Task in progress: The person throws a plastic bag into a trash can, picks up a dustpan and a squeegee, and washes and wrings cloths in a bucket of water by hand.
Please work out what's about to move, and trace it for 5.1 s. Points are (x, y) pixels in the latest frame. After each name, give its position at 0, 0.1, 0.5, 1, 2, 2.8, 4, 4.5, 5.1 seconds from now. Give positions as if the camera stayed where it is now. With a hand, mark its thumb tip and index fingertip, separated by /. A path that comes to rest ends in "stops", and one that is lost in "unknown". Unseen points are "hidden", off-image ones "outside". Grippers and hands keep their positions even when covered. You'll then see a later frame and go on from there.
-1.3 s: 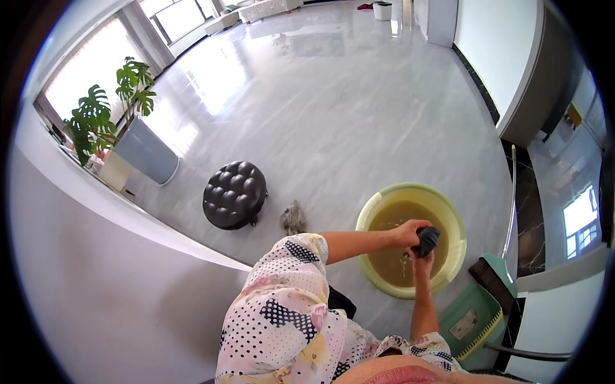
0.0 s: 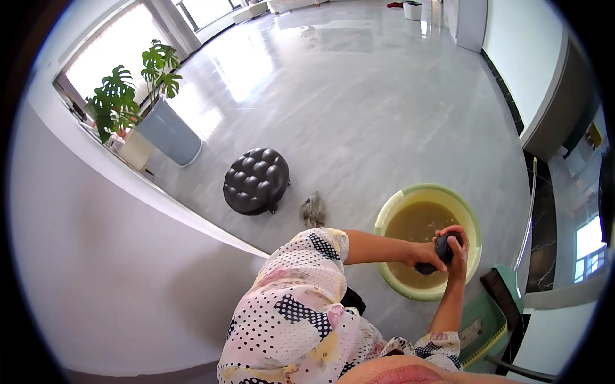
black cloth: (443, 250) (438, 249) (423, 254) (429, 239) (429, 249) (453, 216) (443, 232) (448, 223) (450, 213)
left hand: (444, 268)/(445, 264) (440, 266)/(439, 262) (415, 255)/(417, 248) (435, 240)/(432, 243) (428, 242)/(432, 238) (452, 227)/(451, 226) (442, 226)/(446, 222) (438, 223)/(440, 209) (441, 206)/(436, 209)
right hand: (451, 237)/(452, 225) (446, 233)/(449, 229) (435, 241)/(435, 242) (431, 255)/(442, 228) (421, 250)/(425, 247) (450, 239)/(473, 211) (435, 236)/(440, 233) (451, 228)/(451, 225) (465, 212)/(460, 205)

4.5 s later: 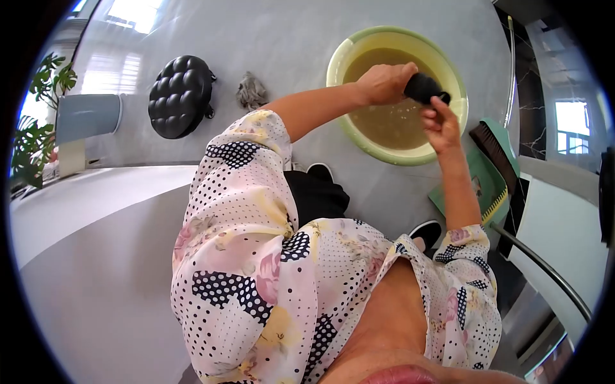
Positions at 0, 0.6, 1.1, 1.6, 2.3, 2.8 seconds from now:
black cloth: (423, 89) (425, 77) (420, 100) (399, 127) (495, 216) (493, 248)
crumpled grey rag: (252, 91) (252, 91) (252, 91) (245, 71) hidden hidden
left hand: (408, 91)/(407, 71) (409, 67)/(402, 72) (259, 80)/(249, 73) (241, 73)/(240, 68) (541, 214)/(539, 208) (517, 279)/(526, 279)
right hand: (429, 96)/(427, 91) (448, 75)/(438, 64) (432, 93)/(413, 94) (412, 129)/(398, 118) (496, 222)/(504, 214) (490, 265)/(496, 254)

